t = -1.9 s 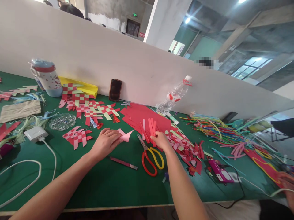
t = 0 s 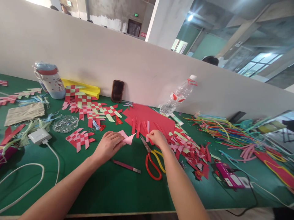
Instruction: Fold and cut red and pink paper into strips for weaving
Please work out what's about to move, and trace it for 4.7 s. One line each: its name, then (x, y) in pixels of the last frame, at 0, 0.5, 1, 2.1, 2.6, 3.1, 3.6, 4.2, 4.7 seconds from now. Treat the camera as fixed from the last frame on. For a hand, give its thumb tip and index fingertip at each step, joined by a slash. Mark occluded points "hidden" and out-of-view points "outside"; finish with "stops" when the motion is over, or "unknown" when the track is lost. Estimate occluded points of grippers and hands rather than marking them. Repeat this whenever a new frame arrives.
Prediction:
pink paper sheet: (126, 138) (126, 138) (127, 138) (127, 139) (134, 145) (132, 172) (108, 181) (114, 176) (119, 177)
slim pink utility knife: (127, 166) (127, 166) (127, 166) (127, 166) (127, 166) (125, 166) (123, 165) (137, 144) (140, 151)
pink paper strip: (148, 131) (148, 131) (145, 124) (145, 129) stops
left hand: (125, 142)/(125, 140) (125, 142)/(125, 140) (125, 143)/(125, 141) (125, 143)/(125, 140) (128, 146)/(131, 142) (116, 176)/(127, 166) (83, 184)/(101, 173) (93, 184)/(105, 176) (101, 183)/(110, 179)
right hand: (147, 136)/(149, 135) (146, 135)/(148, 133) (144, 128)/(146, 127) (155, 128)/(157, 126) (141, 152)/(136, 146) (145, 178)/(139, 171) (133, 178)/(130, 177) (135, 160)/(134, 151) (131, 187)/(124, 185)

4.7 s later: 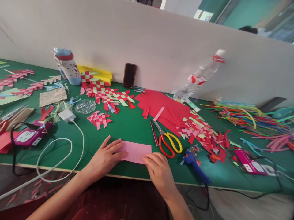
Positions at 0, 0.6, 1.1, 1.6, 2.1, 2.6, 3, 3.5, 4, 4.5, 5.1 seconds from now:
left hand: (121, 155)/(127, 154) (121, 161)/(122, 162) (124, 155)/(119, 157) (121, 153)/(119, 155) (124, 170)/(133, 167) (132, 181)/(133, 162) (131, 180)/(133, 161) (125, 177)/(127, 161) (125, 177)/(124, 158) (138, 190)/(138, 162) (120, 161)/(117, 163)
right hand: (147, 161)/(140, 159) (144, 167)/(142, 166) (145, 163)/(145, 166) (145, 161)/(147, 167) (143, 161)/(147, 167) (144, 161)/(147, 166) (148, 161)/(148, 165) (149, 162)/(149, 164) (150, 162)/(150, 164) (149, 163)/(148, 159) (143, 162)/(145, 166)

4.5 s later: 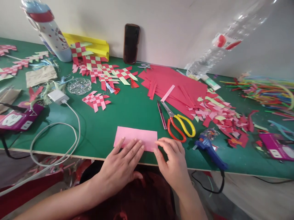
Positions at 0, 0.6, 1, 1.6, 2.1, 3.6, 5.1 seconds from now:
pink paper sheet: (136, 139) (136, 139) (136, 138) (136, 139) (137, 139) (142, 136) (143, 136)
left hand: (144, 175)/(144, 147) (123, 146)/(119, 148) (121, 142)/(118, 146) (122, 142)/(117, 145) (121, 143)/(117, 145) (128, 141)/(125, 144) (134, 147)/(145, 144)
right hand: (156, 148)/(155, 144) (149, 147)/(151, 151) (149, 147)/(152, 151) (148, 146)/(153, 150) (157, 146)/(158, 147) (158, 145)/(159, 147) (150, 154)/(147, 146)

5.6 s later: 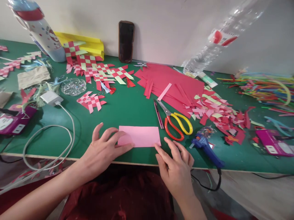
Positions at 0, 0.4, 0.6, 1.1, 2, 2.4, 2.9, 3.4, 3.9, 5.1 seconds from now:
left hand: (114, 144)/(132, 144) (114, 147)/(121, 145) (125, 148)/(126, 145) (124, 151)/(118, 151) (123, 141)/(118, 145) (122, 143)/(122, 140) (123, 145)/(122, 144) (123, 142)/(123, 142) (123, 141)/(126, 140) (124, 149)/(124, 139)
right hand: (160, 154)/(155, 145) (158, 151)/(155, 146) (156, 148)/(154, 146) (154, 148)/(157, 149) (158, 145)/(160, 147) (160, 145)/(159, 146) (162, 145)/(162, 147) (161, 145)/(161, 144) (125, 164)/(128, 146) (158, 161)/(160, 145)

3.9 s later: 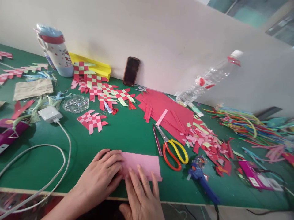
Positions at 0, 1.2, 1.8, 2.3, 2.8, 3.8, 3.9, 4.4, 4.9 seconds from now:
left hand: (121, 170)/(125, 168) (121, 180)/(123, 166) (118, 182)/(125, 179) (118, 178)/(121, 167) (118, 175)/(114, 176) (116, 173)/(113, 177) (115, 171)/(113, 178) (112, 169)/(116, 169) outside/(130, 190)
right hand: (121, 200)/(126, 176) (156, 195)/(158, 175) (157, 183)/(155, 173) (151, 182)/(150, 174) (154, 180)/(155, 182) (153, 178)/(156, 182) stops

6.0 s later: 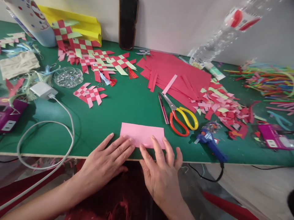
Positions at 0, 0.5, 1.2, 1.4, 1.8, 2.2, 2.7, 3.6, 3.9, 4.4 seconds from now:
left hand: (128, 167)/(134, 147) (129, 169)/(135, 147) (127, 145)/(125, 146) (127, 145)/(125, 146) (128, 141)/(122, 146) (128, 141)/(124, 142) (130, 148)/(146, 149) (104, 144)/(125, 145) (109, 146)/(125, 145) (105, 146)/(124, 145)
right hand: (144, 159)/(140, 146) (178, 158)/(177, 147) (161, 152)/(158, 153) (160, 150)/(158, 153) (159, 147)/(159, 152) (159, 146)/(160, 152) (159, 147)/(159, 149) (165, 147)/(165, 141) (151, 158)/(147, 145) (151, 160)/(146, 146)

